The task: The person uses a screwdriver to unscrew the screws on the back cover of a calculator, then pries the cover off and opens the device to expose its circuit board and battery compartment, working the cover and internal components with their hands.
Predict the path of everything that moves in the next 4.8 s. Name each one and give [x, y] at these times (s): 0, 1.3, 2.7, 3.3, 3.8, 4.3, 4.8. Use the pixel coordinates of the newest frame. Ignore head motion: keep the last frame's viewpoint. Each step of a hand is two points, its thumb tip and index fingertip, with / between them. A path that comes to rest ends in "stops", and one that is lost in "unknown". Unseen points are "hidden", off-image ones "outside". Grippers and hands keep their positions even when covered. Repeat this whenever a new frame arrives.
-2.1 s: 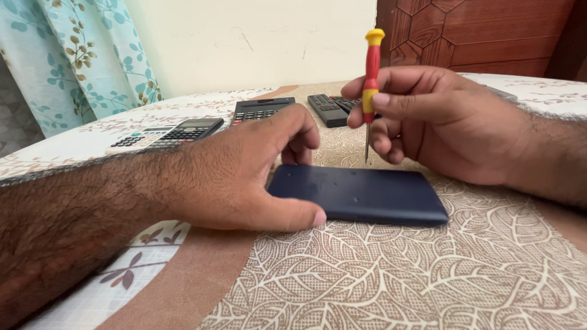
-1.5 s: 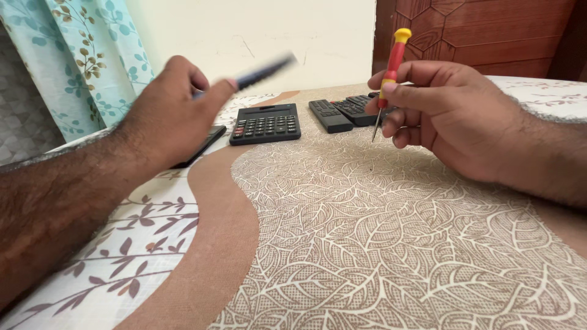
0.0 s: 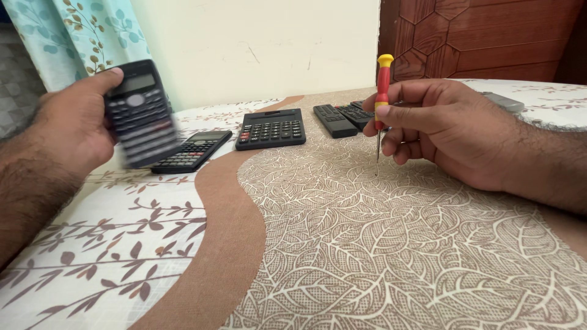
red and yellow screwdriver: [382, 103] [377, 111] [376, 114] stops
dark blue scientific calculator: [140, 114] [145, 157] [170, 142] [174, 139] [203, 140] [207, 139] [193, 142]
left hand: [112, 74]/[118, 82] [158, 156]/[135, 153] [166, 147]/[146, 156] [169, 142]/[135, 140] [209, 147]/[161, 122] [223, 147]/[176, 127] [278, 164]/[264, 141]
right hand: [381, 108]/[371, 116] [377, 116]/[366, 122] [375, 120]/[367, 125] [374, 120]/[363, 125] [369, 122]/[361, 127] [374, 122]/[365, 127] [375, 124]/[371, 128]

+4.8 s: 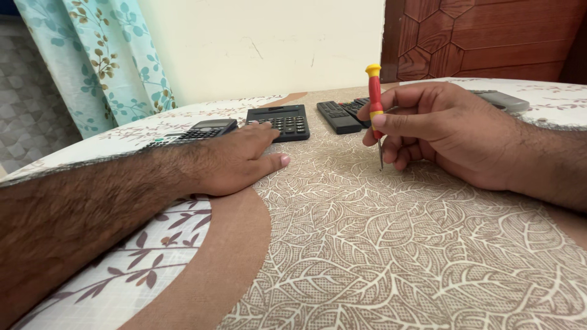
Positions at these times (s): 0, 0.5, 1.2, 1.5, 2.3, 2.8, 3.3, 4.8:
large black desk calculator: [279, 123] [285, 129] [297, 141] [317, 160] [316, 166] [314, 165] [299, 134] [294, 196]
left hand: [279, 158]/[266, 135] [289, 158]/[265, 146] [310, 173]/[292, 156] [336, 182]/[292, 180] [354, 184]/[280, 170] [329, 194]/[281, 163] [305, 139]/[275, 149] [318, 168]/[278, 156]
right hand: [377, 119]/[372, 123] [379, 120]/[370, 124] [380, 121]/[372, 123] [384, 117]/[372, 119] [368, 122]/[368, 138] [374, 126]/[364, 137] [375, 126]/[363, 139] [379, 123]/[365, 120]

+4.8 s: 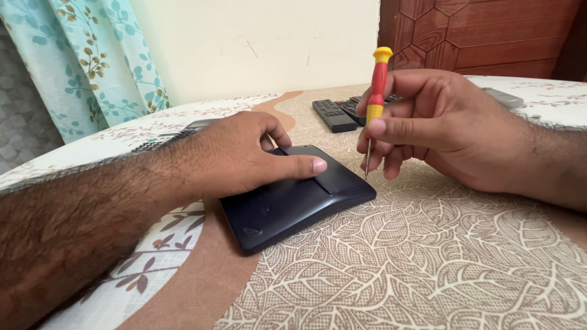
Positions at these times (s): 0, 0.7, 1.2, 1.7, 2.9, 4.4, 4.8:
red and yellow screwdriver: [374, 108] [360, 118] [356, 116] stops
large black desk calculator: [292, 195] [292, 199] [303, 197] stops
left hand: [316, 167]/[276, 155] [324, 162]/[289, 133] [345, 94]/[365, 92] [355, 92]/[373, 104] [381, 102]/[356, 116] [367, 88]/[359, 114] [373, 99]/[360, 116]
right hand: [376, 122]/[362, 118] [367, 134]/[354, 133] [365, 128]/[339, 137] [363, 131]/[343, 144] [363, 145]/[346, 150] [362, 137]/[347, 150] [357, 142]/[339, 151]

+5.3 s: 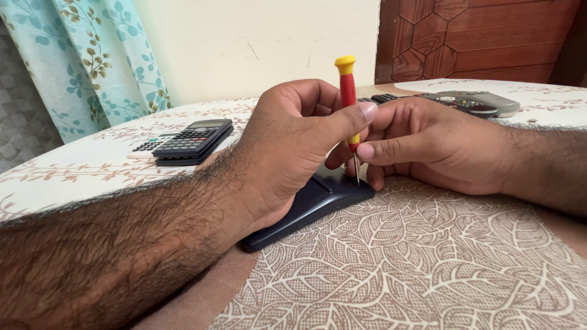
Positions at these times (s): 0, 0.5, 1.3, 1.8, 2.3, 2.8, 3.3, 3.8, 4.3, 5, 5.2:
red and yellow screwdriver: [351, 118] [334, 107] [327, 107] [344, 114] [344, 116] [338, 118] [341, 117] [348, 116] [353, 116] [351, 116] [348, 113]
left hand: [368, 107]/[358, 120] [357, 78]/[337, 109] [349, 75]/[331, 109] [369, 97]/[343, 114] [363, 90]/[350, 113] [342, 90]/[362, 103] [351, 88]/[369, 102] [346, 92]/[367, 100] [371, 103]/[357, 121] [353, 113]/[363, 119] [352, 111]/[355, 117]
right hand: [361, 145]/[341, 151] [366, 179]/[368, 176] [343, 161]/[348, 174] [353, 155]/[352, 176] [353, 156]/[353, 178] [352, 156]/[349, 176] [351, 156]/[346, 175] [355, 156]/[344, 172] [357, 158]/[348, 170] [360, 156]/[343, 169] [363, 165]/[343, 171]

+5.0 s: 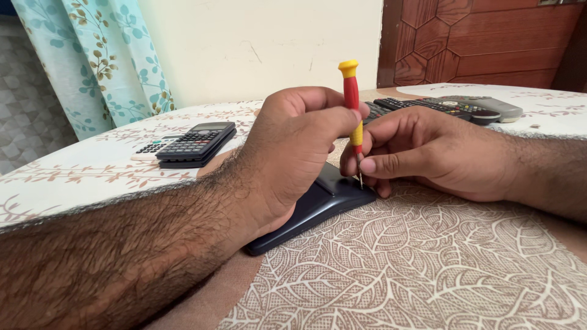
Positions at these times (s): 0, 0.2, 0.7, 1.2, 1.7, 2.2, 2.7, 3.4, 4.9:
red and yellow screwdriver: [355, 122] [352, 119] [345, 114] [340, 112] [342, 112] [344, 109] [352, 116] [381, 100] [357, 119]
large black desk calculator: [305, 203] [305, 203] [305, 203] [305, 203] [305, 203] [305, 203] [305, 203] [295, 200] [310, 229]
tiny black screw: hidden hidden hidden hidden [361, 158] [366, 171] stops
left hand: [357, 120]/[367, 125] [356, 118]/[358, 123] [350, 105]/[353, 116] [345, 101]/[350, 114] [346, 101]/[351, 112] [346, 102]/[349, 108] [358, 109]/[355, 109] [311, 164]/[297, 166] [360, 95]/[370, 102]
right hand: [364, 162]/[347, 174] [366, 171]/[347, 176] [361, 190]/[365, 190] [359, 183]/[355, 184] [365, 154]/[367, 160] [365, 162]/[353, 155] [366, 149]/[349, 139] [371, 127]/[372, 121] [365, 154]/[347, 146]

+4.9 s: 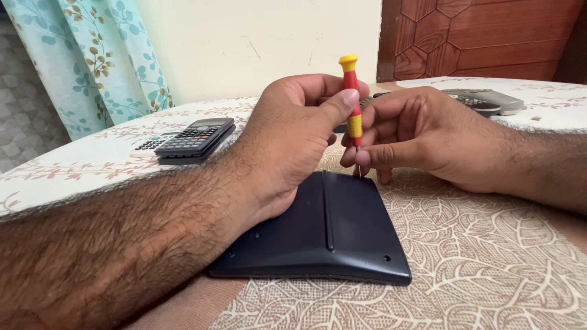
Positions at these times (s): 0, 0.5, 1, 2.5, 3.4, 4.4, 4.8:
red and yellow screwdriver: [354, 116] [357, 115] [359, 115] [351, 114] [350, 114] [338, 103] [326, 100]
left hand: [357, 91]/[368, 98] [364, 101]/[355, 111] [356, 86]/[373, 105] [364, 105]/[361, 113] [356, 98]/[359, 117] [345, 89]/[343, 104] [327, 76]/[333, 91]
right hand: [362, 151]/[345, 143] [364, 147]/[350, 158] [363, 136]/[343, 144] [363, 116]/[337, 137] [368, 130]/[348, 144] [366, 171]/[360, 166] [359, 180]/[362, 181]

